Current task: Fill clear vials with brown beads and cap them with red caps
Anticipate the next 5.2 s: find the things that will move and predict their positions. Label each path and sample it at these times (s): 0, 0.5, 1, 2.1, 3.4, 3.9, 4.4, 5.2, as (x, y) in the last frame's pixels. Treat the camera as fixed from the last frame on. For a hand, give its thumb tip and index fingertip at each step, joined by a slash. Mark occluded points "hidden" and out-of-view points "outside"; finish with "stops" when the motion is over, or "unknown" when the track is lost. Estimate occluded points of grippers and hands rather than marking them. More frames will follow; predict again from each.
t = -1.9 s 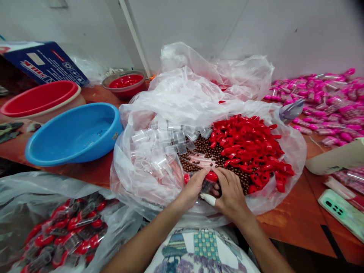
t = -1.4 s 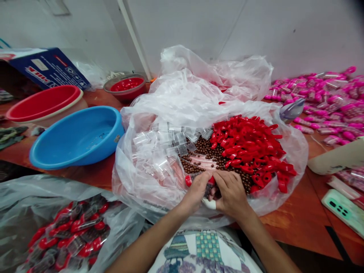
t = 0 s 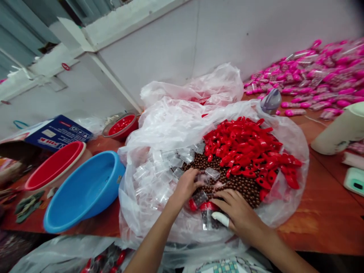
clear plastic vial: (209, 176) (218, 176) (221, 176) (211, 186) (216, 214) (215, 216) (215, 217) (211, 218)
red plastic cap: hidden hidden hidden hidden (214, 196) (212, 200) (215, 204) (211, 205)
left hand: (204, 184)/(203, 175) (217, 183)/(216, 175) (220, 180)/(219, 175) (207, 194)/(207, 185) (206, 192)/(219, 192) (204, 190)/(222, 189) (211, 196)/(218, 186) (217, 184)/(221, 178)
right hand: (217, 213)/(210, 201) (224, 206)/(215, 198) (250, 191)/(237, 184) (257, 179)/(243, 170) (220, 221)/(214, 195) (223, 224)/(216, 203) (220, 223)/(211, 198) (230, 201)/(218, 186)

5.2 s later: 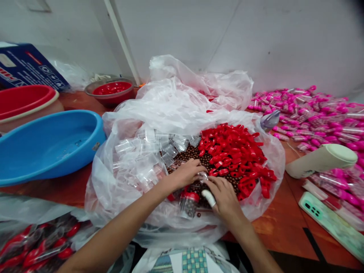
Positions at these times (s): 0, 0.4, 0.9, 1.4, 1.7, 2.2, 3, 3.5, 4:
clear plastic vial: (201, 176) (196, 173) (202, 178) (211, 178) (215, 178) (214, 180) (214, 188) (211, 187) (209, 189)
red plastic cap: hidden (219, 174) (237, 178) (242, 177) (234, 178) (224, 176) (217, 175) (220, 175) (211, 174)
left hand: (203, 178)/(208, 173) (193, 170)/(195, 167) (205, 175)/(206, 173) (212, 179)/(212, 175) (214, 178)/(214, 175) (214, 183)/(214, 177) (209, 192)/(212, 181) stops
right hand: (212, 195)/(205, 179) (229, 181)/(219, 170) (234, 180)/(233, 179) (237, 180)/(236, 170) (233, 181)/(235, 173) (227, 179)/(225, 170) (221, 183)/(221, 175) (230, 177)/(224, 171) (218, 186)/(214, 174)

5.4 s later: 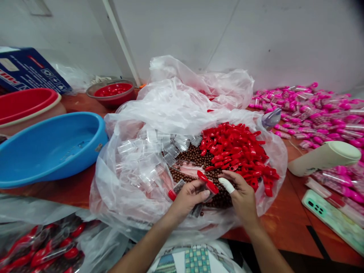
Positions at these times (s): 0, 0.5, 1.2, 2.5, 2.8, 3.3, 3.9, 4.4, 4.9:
clear plastic vial: (205, 193) (203, 190) (199, 198) (192, 203) (195, 207) stops
red plastic cap: (208, 183) (205, 177) (203, 188) (194, 190) (200, 196) stops
clear plastic vial: hidden hidden hidden hidden (174, 152) (194, 171) (206, 176) (216, 177) (216, 175)
red plastic cap: hidden hidden hidden hidden hidden (222, 161) (236, 167) (243, 173) (234, 170)
left hand: (211, 193)/(215, 184) (204, 182)/(209, 179) (201, 179)/(210, 184) (189, 174)/(196, 169) (174, 163)/(178, 162) (196, 167)/(199, 166) (208, 174)/(211, 172) (218, 176)/(219, 173) (219, 175)/(221, 172)
right hand: (224, 181)/(222, 172) (210, 199)/(215, 178) (208, 203)/(208, 179) (195, 212)/(197, 186) (193, 213)/(192, 186) (225, 171)/(217, 163) (238, 174)/(236, 162) (242, 176)/(242, 167) (236, 174)/(234, 167)

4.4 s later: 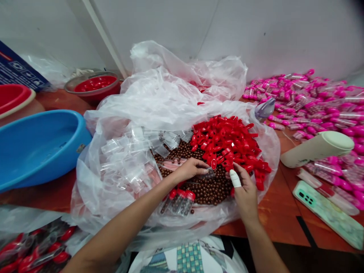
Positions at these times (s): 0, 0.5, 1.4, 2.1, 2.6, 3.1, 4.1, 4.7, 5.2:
clear plastic vial: (207, 174) (206, 173) (200, 177) (197, 183) (196, 183) (190, 199) (181, 209) hidden hidden
red plastic cap: (234, 168) (225, 167) (208, 170) (197, 169) (199, 171) (192, 185) (188, 197) hidden hidden
left hand: (208, 173)/(211, 169) (208, 173)/(211, 169) (200, 177)/(204, 170) (199, 181)/(199, 176) (190, 172)/(198, 175) (191, 178)/(201, 184) (163, 185)/(166, 190) (183, 207)/(180, 193) (183, 195)/(186, 188)
right hand: (233, 173)/(233, 163) (226, 171)/(224, 163) (215, 178)/(210, 168) (197, 191)/(203, 168) (198, 194)/(203, 172) (196, 203)/(199, 181) (206, 191)/(190, 181) (193, 188)/(182, 184) (192, 207)/(186, 182)

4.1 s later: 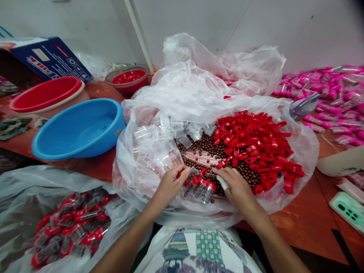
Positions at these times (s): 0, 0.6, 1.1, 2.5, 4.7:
bunch of filled red-capped vials: (199, 189) (202, 186) (206, 183) (211, 186) (133, 203)
left hand: (189, 169)/(190, 175) (206, 193)/(202, 180) (210, 181)/(212, 176) (210, 170)/(214, 166) (133, 219)/(140, 179)
right hand: (228, 183)/(212, 171) (215, 177)/(205, 172) (216, 194)/(212, 169) (209, 196)/(210, 173) (151, 195)/(140, 176)

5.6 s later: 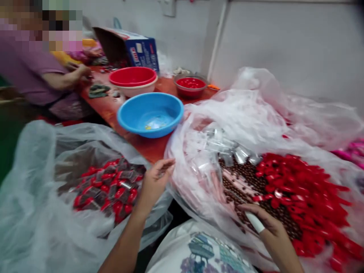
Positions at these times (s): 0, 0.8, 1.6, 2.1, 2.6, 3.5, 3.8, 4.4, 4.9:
clear plastic vial: hidden (243, 157) (232, 178) (248, 194) (250, 197) (261, 196) (261, 196) (257, 197) (257, 206)
red plastic cap: hidden hidden hidden hidden (275, 196) (276, 202) (273, 205) (267, 200) (261, 202)
left hand: (174, 168)/(174, 161) (238, 167)/(244, 159) (230, 178)/(232, 178) (250, 195)/(250, 194) (249, 200)/(251, 195) (261, 198)/(257, 191) (262, 200)/(257, 191) (263, 203)/(258, 195) (266, 196)/(262, 201)
right hand: (250, 220)/(239, 209) (272, 222)/(259, 205) (274, 229)/(259, 208) (284, 228)/(272, 209) (281, 217)/(268, 196) (287, 201)/(278, 191) (278, 201)/(272, 190) (258, 208)/(267, 188) (248, 212)/(255, 190)

